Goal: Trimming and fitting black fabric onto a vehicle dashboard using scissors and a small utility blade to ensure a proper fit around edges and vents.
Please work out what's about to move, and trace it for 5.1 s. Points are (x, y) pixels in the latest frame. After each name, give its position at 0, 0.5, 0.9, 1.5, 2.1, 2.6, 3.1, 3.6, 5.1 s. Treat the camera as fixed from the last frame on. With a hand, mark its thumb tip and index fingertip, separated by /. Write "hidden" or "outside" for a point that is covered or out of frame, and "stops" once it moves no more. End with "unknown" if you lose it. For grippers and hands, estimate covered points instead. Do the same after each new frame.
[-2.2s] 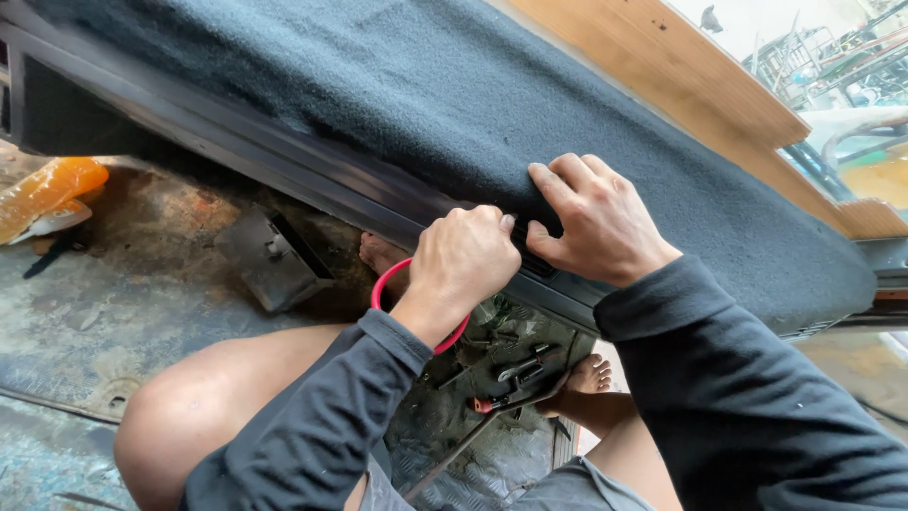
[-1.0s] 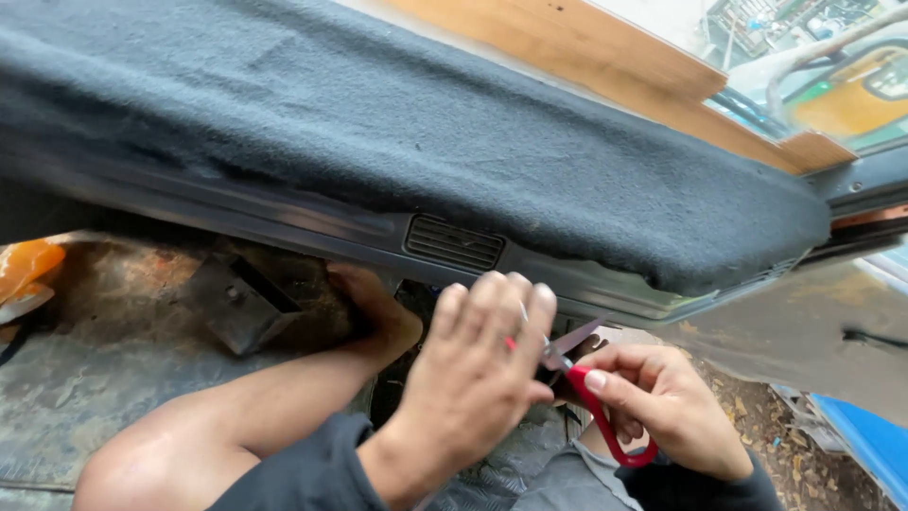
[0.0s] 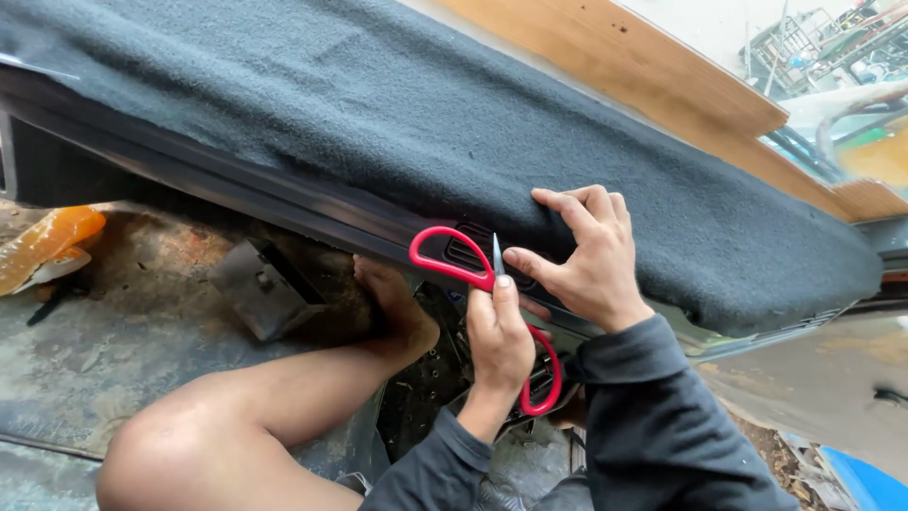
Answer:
red-handled scissors: (504, 302) (522, 296) (518, 287) (528, 302) (536, 314) (540, 296) (559, 316) (561, 303) (558, 298)
left hand: (500, 279)/(516, 281) (519, 265)/(524, 268) (513, 268)/(514, 259) (527, 278)/(525, 266) (527, 289)/(564, 306) (540, 273)/(555, 277) (552, 286)/(581, 301) (558, 280)/(571, 283) (556, 276)/(573, 282)
right hand: (508, 253)/(535, 193) (522, 250)/(534, 199) (525, 248)/(536, 196) (523, 244)/(534, 194) (547, 243)/(531, 197) (570, 230)/(540, 196) (578, 238)/(543, 201) (583, 240)/(547, 202) (581, 252)/(558, 208)

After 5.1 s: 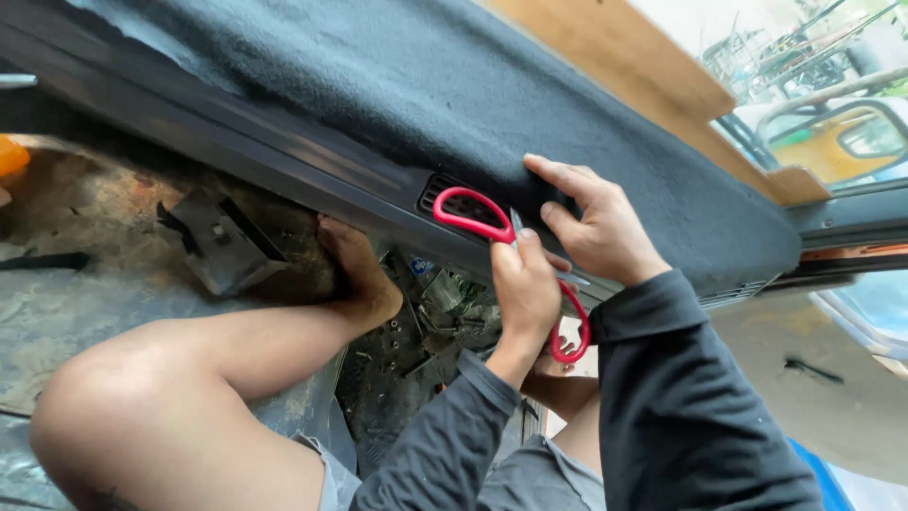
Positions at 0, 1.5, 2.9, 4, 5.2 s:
red-handled scissors: (522, 260) (536, 285) (531, 280) (425, 295) (299, 281)
left hand: (521, 237)/(536, 245) (543, 260)/(548, 260) (537, 245)/(534, 244) (425, 269)/(466, 300) (286, 258)/(350, 271)
right hand: (547, 212)/(528, 166) (551, 234)/(563, 187) (549, 228)/(568, 189) (479, 185)/(503, 125) (437, 127)/(473, 128)

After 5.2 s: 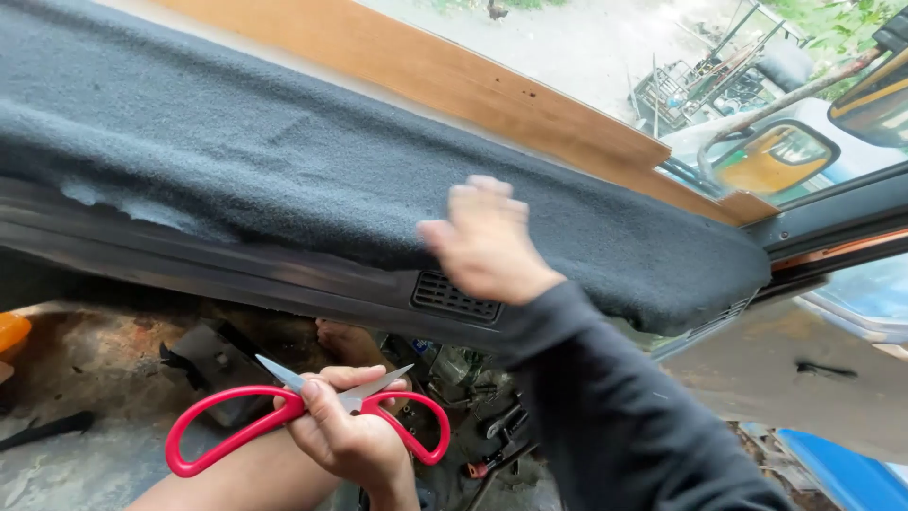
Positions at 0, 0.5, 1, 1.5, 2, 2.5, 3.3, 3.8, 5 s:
red-handled scissors: (324, 403) (340, 400) (546, 358) (554, 342) (560, 350) (535, 404) (429, 464) (431, 451) (579, 336)
left hand: (309, 384)/(369, 381) (320, 384)/(355, 379) (547, 337)/(562, 346) (555, 319)/(578, 335) (562, 331)/(573, 341) (541, 383)/(544, 390) (437, 449)/(439, 431) (451, 459)/(437, 427) (576, 343)/(605, 323)
right hand: (422, 231)/(453, 222) (471, 275)/(477, 229) (577, 303)/(592, 265) (572, 306)/(591, 267) (583, 308)/(588, 268) (585, 311)/(593, 268) (620, 461)/(622, 422) (603, 452)/(597, 434) (636, 312)/(651, 281)

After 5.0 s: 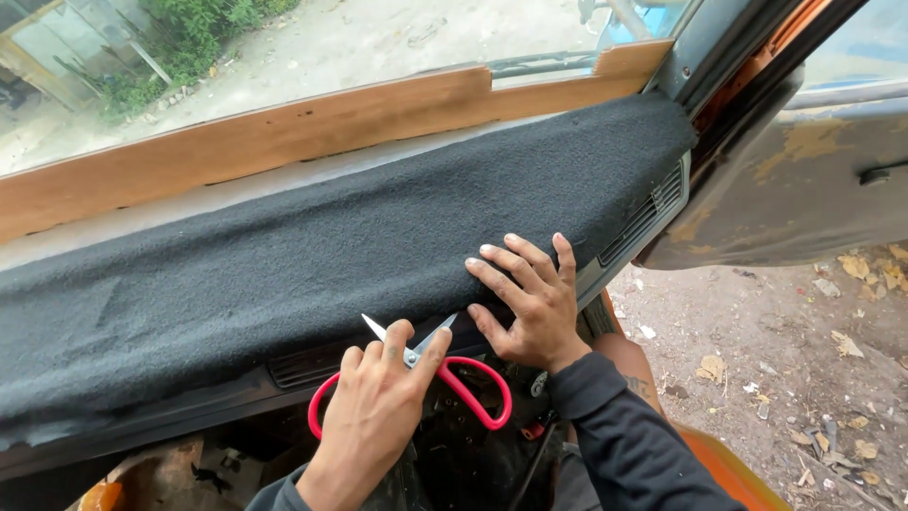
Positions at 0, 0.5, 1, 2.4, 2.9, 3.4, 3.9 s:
red-handled scissors: (411, 363) (423, 367) (419, 398) (482, 356) (480, 356) (442, 395) (467, 354)
left hand: (413, 371)/(442, 332) (427, 366)/(447, 321) (432, 400)/(447, 390) (466, 341)/(476, 331) (486, 343)/(489, 340) (426, 381)/(446, 362) (452, 339)/(479, 339)
right hand: (470, 304)/(469, 265) (469, 306)/(466, 266) (477, 313)/(464, 266) (473, 304)/(475, 263) (471, 300)/(479, 262) (459, 308)/(471, 256) (463, 286)/(477, 256)

